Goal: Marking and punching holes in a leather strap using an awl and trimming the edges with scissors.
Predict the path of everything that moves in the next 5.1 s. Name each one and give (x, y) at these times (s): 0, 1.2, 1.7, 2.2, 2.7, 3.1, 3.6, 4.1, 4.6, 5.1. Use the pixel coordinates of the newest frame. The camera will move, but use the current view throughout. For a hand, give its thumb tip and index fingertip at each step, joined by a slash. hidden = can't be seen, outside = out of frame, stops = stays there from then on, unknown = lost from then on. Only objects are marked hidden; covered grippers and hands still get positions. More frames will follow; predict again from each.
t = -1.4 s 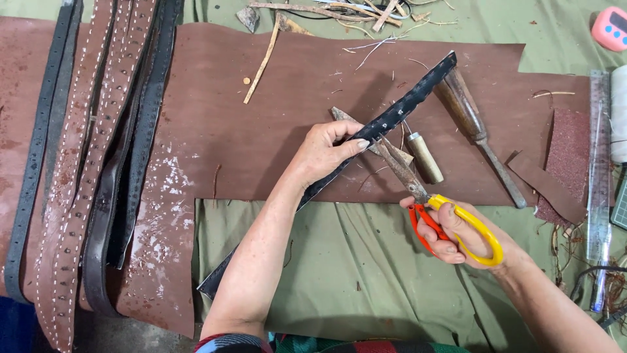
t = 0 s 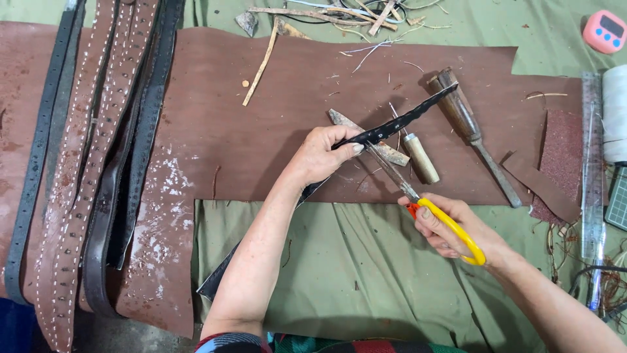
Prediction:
scissors with yellow and orange handles: (419, 202) (420, 196) (421, 197) (420, 199) (422, 199) (422, 197) (423, 196) (434, 199) (450, 178) (452, 174)
right hand: (417, 204)/(416, 225) (420, 209)/(409, 211) (413, 210)/(412, 215) (410, 216)/(406, 213) (412, 216)/(411, 211) (411, 218)/(410, 213) (414, 206)/(407, 208) (420, 225)/(427, 176) (449, 198)/(452, 157) (456, 189)/(453, 155)

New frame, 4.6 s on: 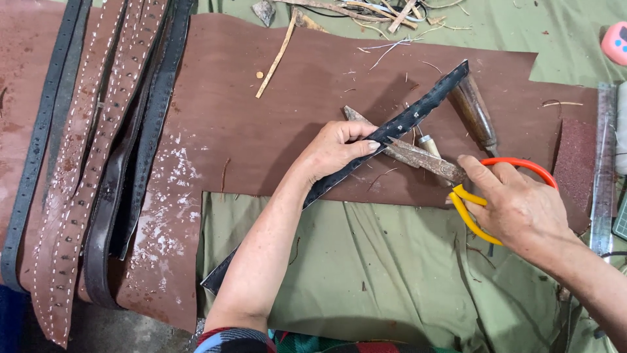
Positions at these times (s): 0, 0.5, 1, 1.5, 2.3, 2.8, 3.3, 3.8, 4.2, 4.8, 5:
scissors with yellow and orange handles: (462, 181) (465, 178) (466, 176) (462, 181) (467, 174) (468, 175) (466, 174) (467, 172) (450, 185) (439, 184) (446, 181)
right hand: (460, 202)/(466, 161) (468, 193)/(467, 159) (476, 197)/(470, 161) (471, 201)/(467, 164) (476, 189)/(472, 164) (478, 189)/(471, 157) (465, 189)/(470, 155) (478, 185)/(471, 157) (434, 209)/(455, 168) (430, 204)/(445, 167) (443, 196)/(450, 163)

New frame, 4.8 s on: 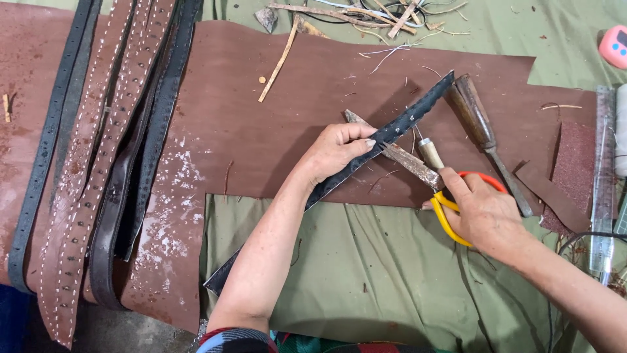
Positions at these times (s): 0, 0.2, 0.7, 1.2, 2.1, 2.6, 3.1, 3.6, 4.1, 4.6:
scissors with yellow and orange handles: (441, 187) (448, 185) (454, 177) (454, 175) (445, 203) (448, 202) (449, 199) (464, 187) stops
left hand: (371, 143)/(385, 143) (371, 143)/(384, 143) (370, 145)/(386, 144) (370, 144)/(386, 144) (371, 140)/(384, 139) (375, 143)/(386, 141) (377, 146)/(389, 144) (376, 151)/(390, 147) (375, 156)/(392, 155) (375, 156)/(392, 156)
right hand: (432, 207)/(446, 171) (444, 199)/(451, 167) (477, 191)/(460, 166) (479, 184)/(460, 161) (438, 221)/(428, 206) (445, 207)/(429, 211) (446, 206)/(427, 210) (457, 197)/(445, 208) (462, 197)/(453, 211) (459, 197)/(453, 212)

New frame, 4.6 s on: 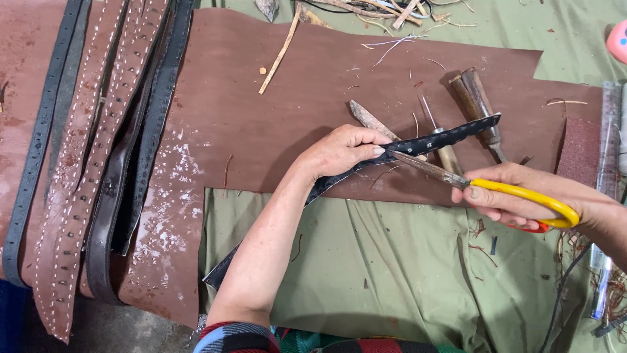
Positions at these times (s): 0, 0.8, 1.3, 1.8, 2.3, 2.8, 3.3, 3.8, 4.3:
black leather strap with punched holes: (352, 170) (353, 167) (350, 162) (349, 160) stops
scissors with yellow and orange handles: (470, 184) (469, 185) (433, 195) (435, 183) (435, 177) (426, 179) stops
left hand: (377, 151)/(394, 151) (378, 148)/(396, 147) (381, 136)/(388, 128) (376, 134)/(384, 121) (372, 134)/(380, 112) (369, 129)/(376, 109) stops
right hand: (461, 193)/(455, 208) (460, 207)/(460, 203) (417, 215)/(436, 182) (423, 204)/(439, 162) (425, 196)/(436, 156) (421, 202)/(428, 161) (423, 196)/(429, 160) stops

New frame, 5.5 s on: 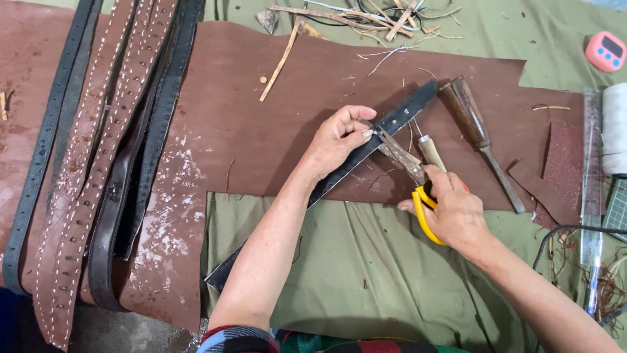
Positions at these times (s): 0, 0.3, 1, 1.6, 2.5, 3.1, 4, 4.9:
scissors with yellow and orange handles: (423, 184) (426, 189) (432, 180) (432, 181) (444, 196) (430, 200) (442, 185) (447, 175)
right hand: (405, 206)/(425, 173) (406, 212)/(427, 178) (418, 199)/(434, 164) (427, 201)/(433, 164) (445, 200)/(422, 201) (442, 201)/(410, 209) (437, 195)/(423, 178) (438, 179)/(423, 171)

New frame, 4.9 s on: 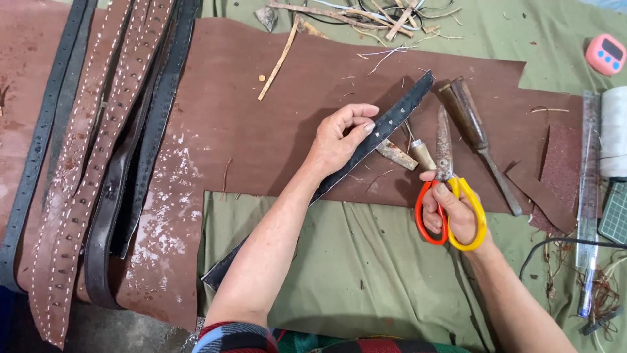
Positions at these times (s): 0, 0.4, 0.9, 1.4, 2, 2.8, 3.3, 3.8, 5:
scissors with yellow and orange handles: (447, 180) (444, 180) (444, 179) (443, 180) (440, 181) (418, 210) (414, 210) (420, 207) (434, 186)
left hand: (371, 127)/(377, 111) (370, 126)/(377, 109) (376, 134)/(377, 121) (376, 129)/(381, 123) (380, 145)/(386, 130) (378, 147)/(394, 123) (375, 150)/(392, 126) (377, 149)/(394, 123) (380, 150)/(392, 129)
right hand: (437, 184)/(422, 175) (438, 185)/(423, 177) (435, 186)/(422, 179) (433, 187)/(420, 180) (435, 186)/(419, 178) (437, 203)/(396, 215) (439, 203)/(394, 216) (428, 211)/(402, 216) (431, 187)/(413, 185)

